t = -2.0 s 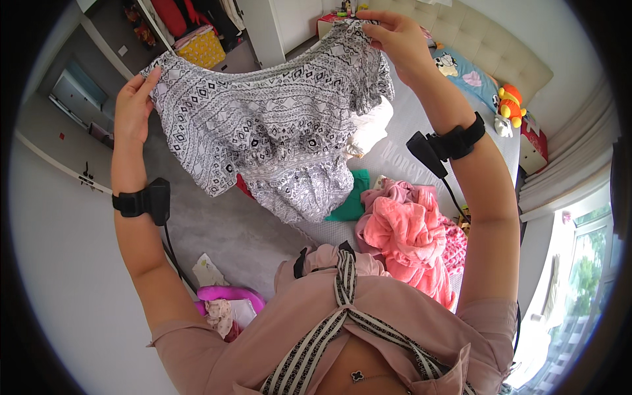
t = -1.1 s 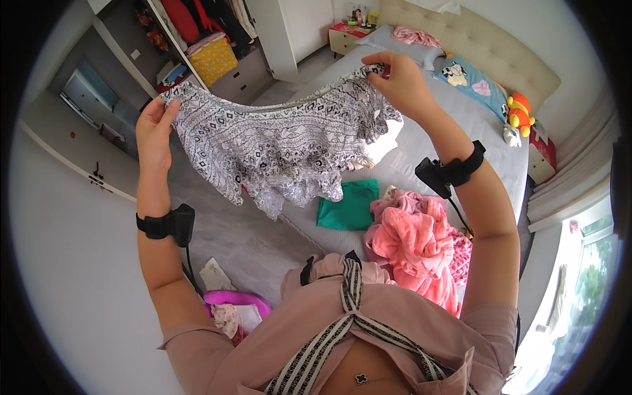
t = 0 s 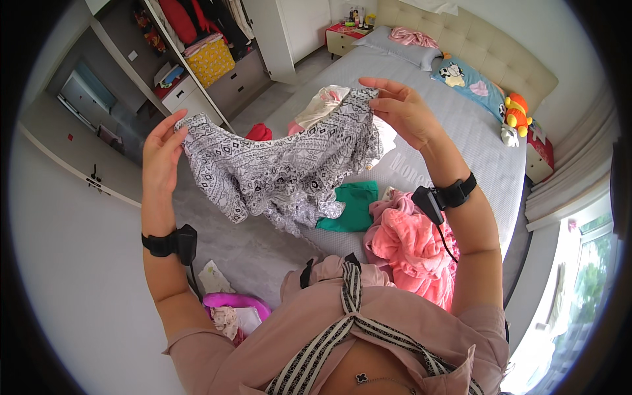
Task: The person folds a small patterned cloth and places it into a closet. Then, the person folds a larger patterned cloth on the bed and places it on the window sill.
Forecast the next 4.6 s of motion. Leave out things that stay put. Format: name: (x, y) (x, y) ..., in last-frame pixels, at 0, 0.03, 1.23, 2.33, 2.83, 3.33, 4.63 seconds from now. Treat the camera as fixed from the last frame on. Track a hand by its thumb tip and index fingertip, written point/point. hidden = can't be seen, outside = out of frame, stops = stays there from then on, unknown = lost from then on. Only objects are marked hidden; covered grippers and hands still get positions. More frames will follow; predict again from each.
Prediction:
black-and-white patterned garment: (281, 173) (281, 171) (294, 178) (328, 220) (347, 201) (338, 208) (320, 180)
left hand: (183, 129)/(184, 114) (183, 129)/(183, 114) (187, 136)/(187, 132) (314, 169)/(320, 171) (333, 172)/(336, 160) (328, 172)/(325, 166) (201, 142)/(198, 137)
right hand: (370, 105)/(360, 86) (372, 104)/(362, 85) (397, 144)/(394, 131) (330, 201)/(324, 189) (345, 165)/(347, 155) (344, 180)/(341, 168) (430, 114)/(432, 116)

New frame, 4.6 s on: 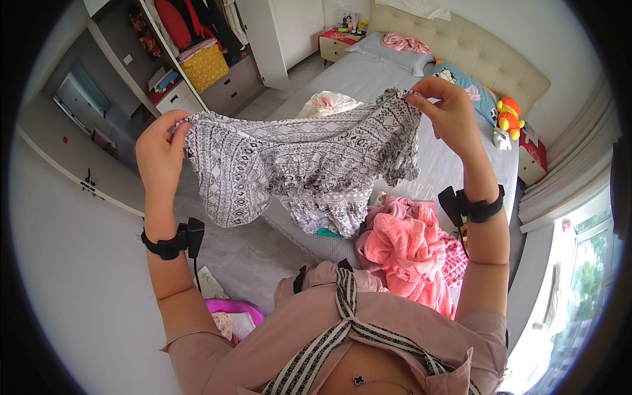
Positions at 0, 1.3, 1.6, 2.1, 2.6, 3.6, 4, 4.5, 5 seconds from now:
black-and-white patterned garment: (301, 163) (304, 164) (311, 158) (319, 173) (256, 171) (287, 175) (292, 180) (296, 187) (328, 198)
left hand: (186, 126)/(184, 122) (168, 135)/(172, 122) (176, 124)/(174, 115) (294, 108)/(287, 100) (129, 64)/(136, 70) (149, 106)/(155, 109) (158, 106)/(164, 110) (179, 117)/(185, 115) (320, 228)/(312, 204)
right hand: (413, 97)/(417, 100) (402, 86)/(401, 83) (389, 78)/(391, 74) (286, 97)/(280, 89) (335, 175)/(329, 181) (370, 160)/(361, 168) (370, 158)/(358, 165) (362, 188)/(351, 189) (355, 171)/(333, 171)

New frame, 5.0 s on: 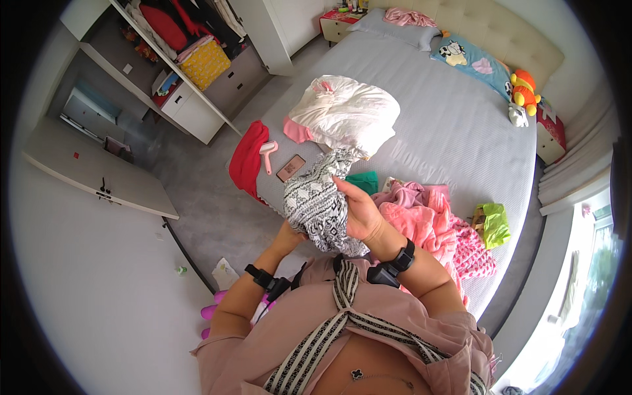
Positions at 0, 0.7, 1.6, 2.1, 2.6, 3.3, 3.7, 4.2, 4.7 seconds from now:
black-and-white patterned garment: (318, 202) (312, 201) (323, 206) (316, 195) (306, 194) (304, 161) (282, 160) (268, 180) (324, 234)
left hand: (315, 229)/(308, 204) (236, 204)/(237, 192) (290, 195)/(316, 196) (269, 185)/(281, 177) (247, 175)/(261, 167) (189, 143)/(191, 133) (172, 114)/(163, 102) (101, 125)/(101, 115) (127, 151)/(118, 141)
right hand: (338, 178)/(314, 179) (385, 161)/(379, 162) (339, 200)/(325, 187) (361, 168)/(358, 170) (375, 158)/(369, 160) (383, 162)/(386, 159) (386, 161)/(391, 158) (402, 190)/(403, 183) (475, 254)/(473, 243)

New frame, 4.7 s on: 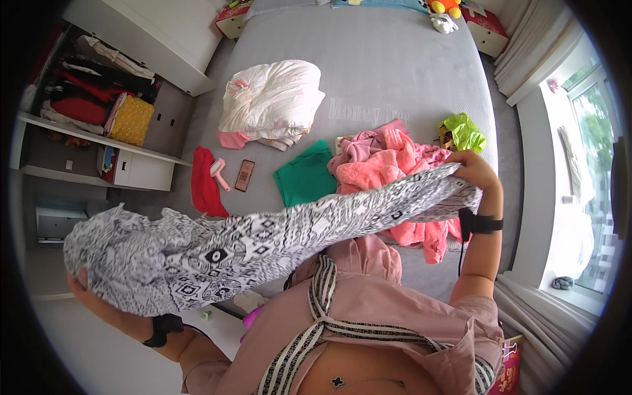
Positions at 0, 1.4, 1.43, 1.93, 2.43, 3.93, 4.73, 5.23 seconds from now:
black-and-white patterned garment: (262, 242) (342, 193) (342, 193) (344, 192) hidden (357, 187) (391, 185) (372, 194)
left hand: (85, 255)/(77, 249) (223, 206)/(228, 203) (222, 206)/(227, 203) (215, 207)/(221, 204) unknown
right hand: (452, 177)/(445, 166) (410, 209)/(421, 193) stops

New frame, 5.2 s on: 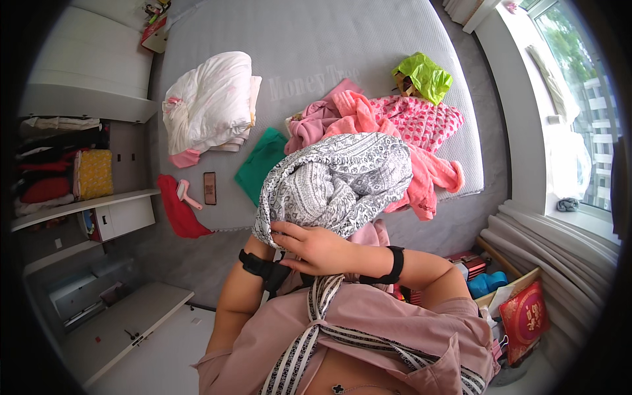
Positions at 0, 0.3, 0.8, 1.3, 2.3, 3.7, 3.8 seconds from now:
black-and-white patterned garment: (331, 185) (328, 186) (320, 190) (319, 196) (317, 195) (318, 194) (319, 189)
left hand: (298, 201)/(294, 186) (299, 195)/(294, 179) (294, 205)/(290, 187) (294, 205)/(289, 185) (291, 206)/(287, 183) (212, 208)/(207, 207) (203, 208)/(199, 207)
right hand: (287, 262)/(276, 238) (312, 250)/(302, 242) (322, 230)/(327, 218) (322, 236)/(333, 232) (323, 236)/(337, 237) (434, 136)/(426, 134) (440, 135)/(432, 133)

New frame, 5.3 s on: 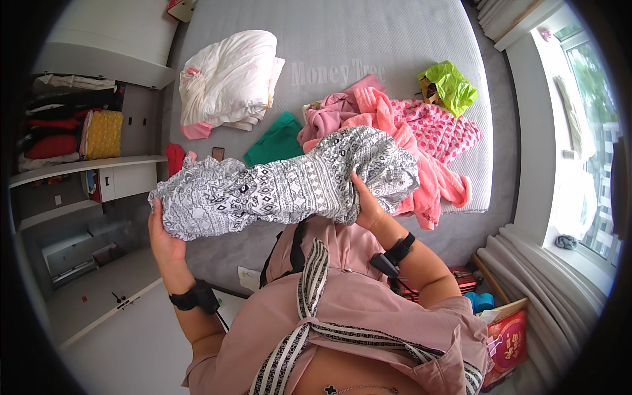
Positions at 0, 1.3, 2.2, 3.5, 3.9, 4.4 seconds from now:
black-and-white patterned garment: (291, 188) (337, 182) (329, 191) (308, 187) (274, 188) (257, 192)
left hand: (154, 201)/(165, 191) (312, 223)/(303, 212) (291, 239)/(276, 234) (217, 196)/(208, 199) (130, 187)/(146, 175) (118, 198)/(133, 180)
right hand: (352, 173)/(333, 175) (339, 185)/(314, 185) (342, 167)/(321, 164) (360, 172)/(343, 159) (368, 170)/(358, 163) (358, 182)/(355, 169)

